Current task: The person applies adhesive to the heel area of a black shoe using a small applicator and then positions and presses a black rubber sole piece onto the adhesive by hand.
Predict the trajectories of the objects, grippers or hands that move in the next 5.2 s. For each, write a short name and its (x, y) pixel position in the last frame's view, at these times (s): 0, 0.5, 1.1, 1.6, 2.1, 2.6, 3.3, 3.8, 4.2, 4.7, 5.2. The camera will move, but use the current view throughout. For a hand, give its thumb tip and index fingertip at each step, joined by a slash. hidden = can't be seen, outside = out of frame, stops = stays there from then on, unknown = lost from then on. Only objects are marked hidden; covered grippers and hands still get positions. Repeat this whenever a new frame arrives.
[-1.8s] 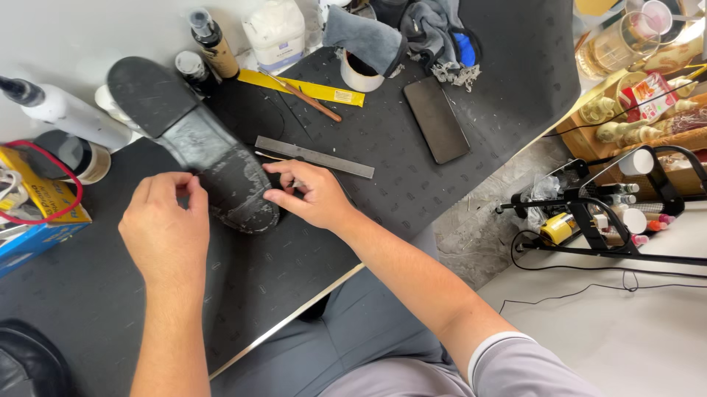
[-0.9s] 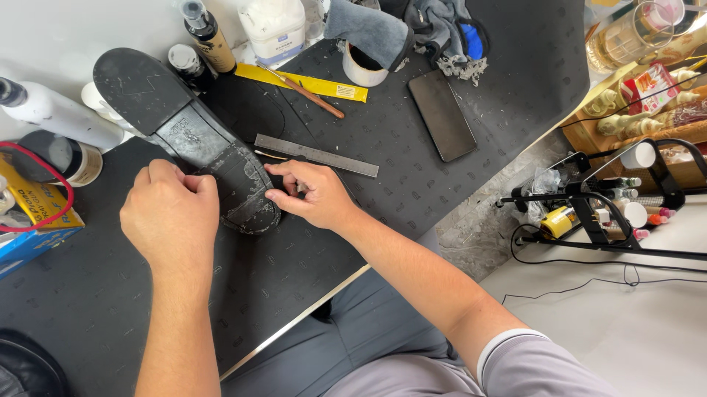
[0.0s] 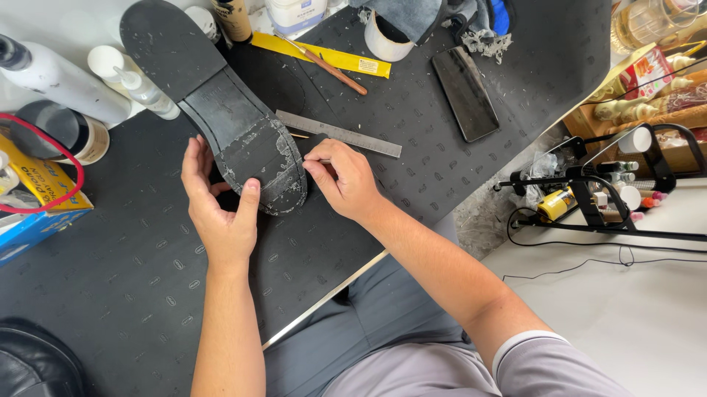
black leather loafer with worn sole: (215, 108) (216, 112) (223, 123) (239, 146) (244, 185) (254, 221) (282, 252) (259, 245) (241, 241) stops
small metal blade tool: hidden (326, 156) hidden hidden hidden hidden (320, 179) (313, 181) (294, 188) (275, 199) (277, 198)
left hand: (256, 176)/(191, 140) (263, 185)/(190, 141) (245, 161)/(187, 127) (242, 192)/(189, 155) (288, 235)/(212, 183) (309, 239)/(290, 232) (295, 291)/(252, 242) (200, 276)/(155, 260) (241, 251)/(189, 234) (259, 251)/(206, 235) (261, 250)/(205, 236)
right hand: (308, 164)/(312, 159) (310, 157)/(310, 149) (321, 153)/(318, 147) (322, 155)/(318, 148) (331, 158)/(328, 151) (305, 160)/(300, 156) (310, 185)/(307, 175) (300, 186)/(299, 176) (290, 194)/(283, 186) (281, 201)/(263, 194) (277, 194)/(262, 197)

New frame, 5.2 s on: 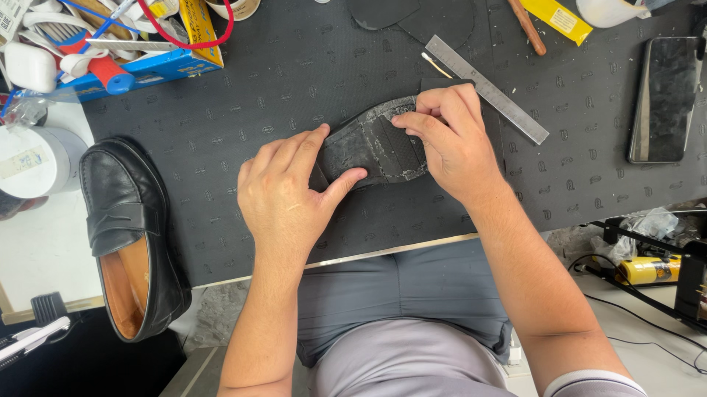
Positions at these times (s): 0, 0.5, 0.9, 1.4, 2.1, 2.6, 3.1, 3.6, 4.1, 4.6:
black leather loafer with worn sole: (351, 151) (352, 152) (352, 153) (352, 153) (353, 154) (354, 155) (377, 147) (374, 156) stops
small metal blade tool: (407, 128) (405, 123) (406, 120) (407, 126) (404, 124) (406, 120) (413, 120) (418, 119) (434, 111) (412, 116)
left hand: (368, 174)/(322, 132) (369, 175)/(323, 133) (368, 175)/(323, 133) (367, 176)/(323, 134) (368, 176)/(323, 134) (369, 178)/(324, 135) (383, 163)/(365, 111) (408, 120)/(404, 112) (401, 101)/(391, 102) (399, 99)/(391, 102)
right hand: (407, 123)/(395, 120) (409, 122)/(403, 118) (418, 117)/(408, 110) (408, 132)/(403, 115) (413, 121)/(399, 117) (419, 117)/(405, 112) (420, 114)/(414, 111) (421, 113)/(420, 111) (429, 112)/(425, 104) (411, 119)/(410, 107)

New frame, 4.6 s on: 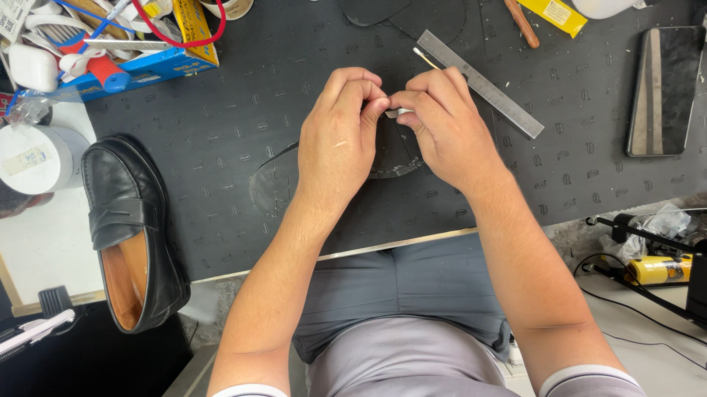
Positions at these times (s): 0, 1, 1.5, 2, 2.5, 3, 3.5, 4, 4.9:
black leather loafer with worn sole: (359, 151) (359, 152) (359, 152) (361, 152) (363, 164) (360, 165) (363, 168) (362, 143) (365, 149)
small metal blade tool: (399, 112) (400, 113) (404, 111) (412, 108) (455, 81) (453, 83) (448, 86) (411, 126) (396, 124)
left hand: (384, 96)/(376, 99) (387, 121)/(383, 100) (389, 110)/(385, 102) (390, 99)/(381, 96) (387, 112)/(387, 115) (410, 100)/(409, 85) (385, 118)/(397, 102) (380, 144)/(360, 91) (385, 148)/(359, 96)
right hand: (398, 116)/(396, 103) (407, 108)/(399, 103) (407, 103)/(403, 101) (415, 100)/(412, 99) (460, 85)/(458, 79) (459, 85)/(456, 79) (453, 85)/(450, 79) (407, 132)/(406, 121) (401, 128)/(394, 114)

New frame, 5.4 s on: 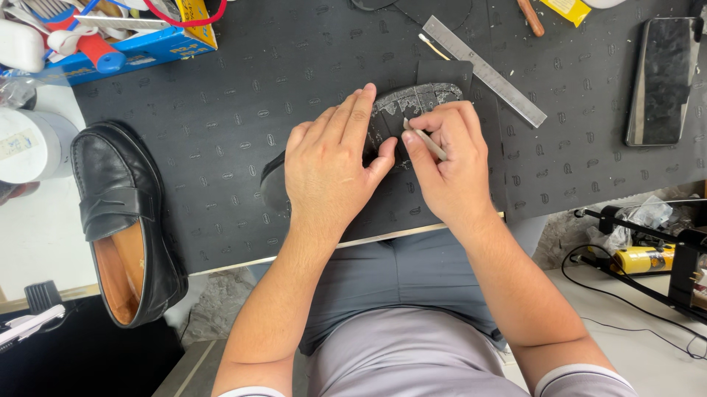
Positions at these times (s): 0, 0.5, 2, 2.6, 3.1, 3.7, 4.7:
small metal blade tool: (425, 140) (429, 144) (426, 124) (433, 126) (446, 110) hidden (453, 98)
left hand: (393, 142)/(366, 86) (394, 143)/(367, 87) (396, 142)/(372, 90) (407, 108)/(408, 101) (416, 93)/(405, 97) (415, 87)/(408, 92) (406, 100)/(407, 91)
right hand: (412, 135)/(417, 126) (414, 130)/(414, 126) (421, 124)/(415, 110) (424, 124)/(422, 112) (428, 112)/(427, 97) (401, 107)/(419, 98) (420, 84)/(430, 91)

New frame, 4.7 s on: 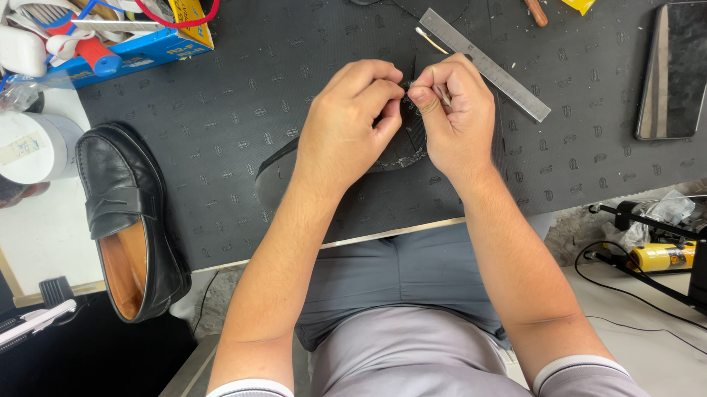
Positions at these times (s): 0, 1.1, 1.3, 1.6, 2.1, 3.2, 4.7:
small metal blade tool: (444, 97) (460, 94) (460, 97) (459, 99) (452, 107) (447, 105) (456, 100)
left hand: (394, 100)/(394, 91) (393, 93)/(406, 82) (395, 90)/(402, 84) (399, 85)/(399, 89) (419, 84)/(410, 84) (404, 95)/(411, 87) (412, 47)/(407, 43)
right hand: (409, 84)/(420, 90) (434, 79)/(440, 85) (434, 83)/(440, 87) (436, 94)/(444, 89) (409, 105)/(425, 92) (418, 93)/(427, 95) (419, 97)/(423, 94)

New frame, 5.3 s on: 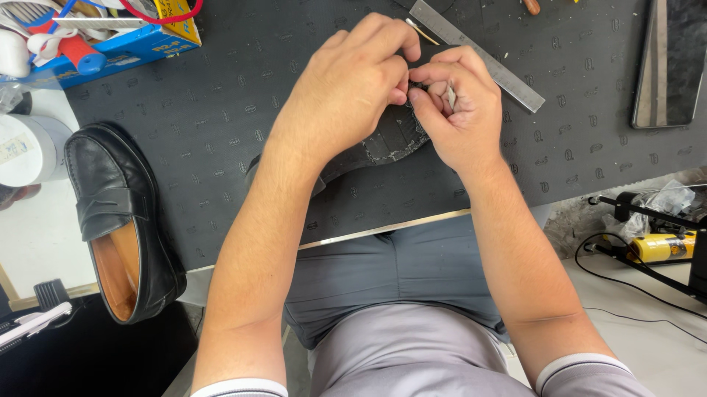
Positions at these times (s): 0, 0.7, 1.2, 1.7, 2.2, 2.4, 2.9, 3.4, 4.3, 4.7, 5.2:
black leather loafer with worn sole: (359, 149) (344, 134) (350, 133) (346, 144) (345, 146) (344, 146) (344, 144) (334, 95) (324, 103) stops
small metal blade tool: (450, 98) (480, 99) (490, 142) (410, 121) (433, 112) (436, 112) (430, 105) (431, 121) (434, 145) stops
left hand: (409, 92)/(397, 87) (353, 175)/(334, 94) (357, 167)/(356, 85) (353, 180)/(356, 96) (353, 180)/(353, 97) (353, 179)/(354, 97) (351, 178)/(354, 96) (343, 137)/(348, 103) (372, 146)/(363, 143) (365, 145)/(364, 150) (367, 141)/(365, 139)
right hand: (416, 91)/(416, 81) (486, 102)/(476, 114) (476, 142)/(490, 130) (427, 124)/(416, 118) (427, 126)/(398, 119) (432, 124)/(401, 121) (426, 109)/(421, 99) (411, 141)/(417, 114) (398, 162)/(411, 126) stops

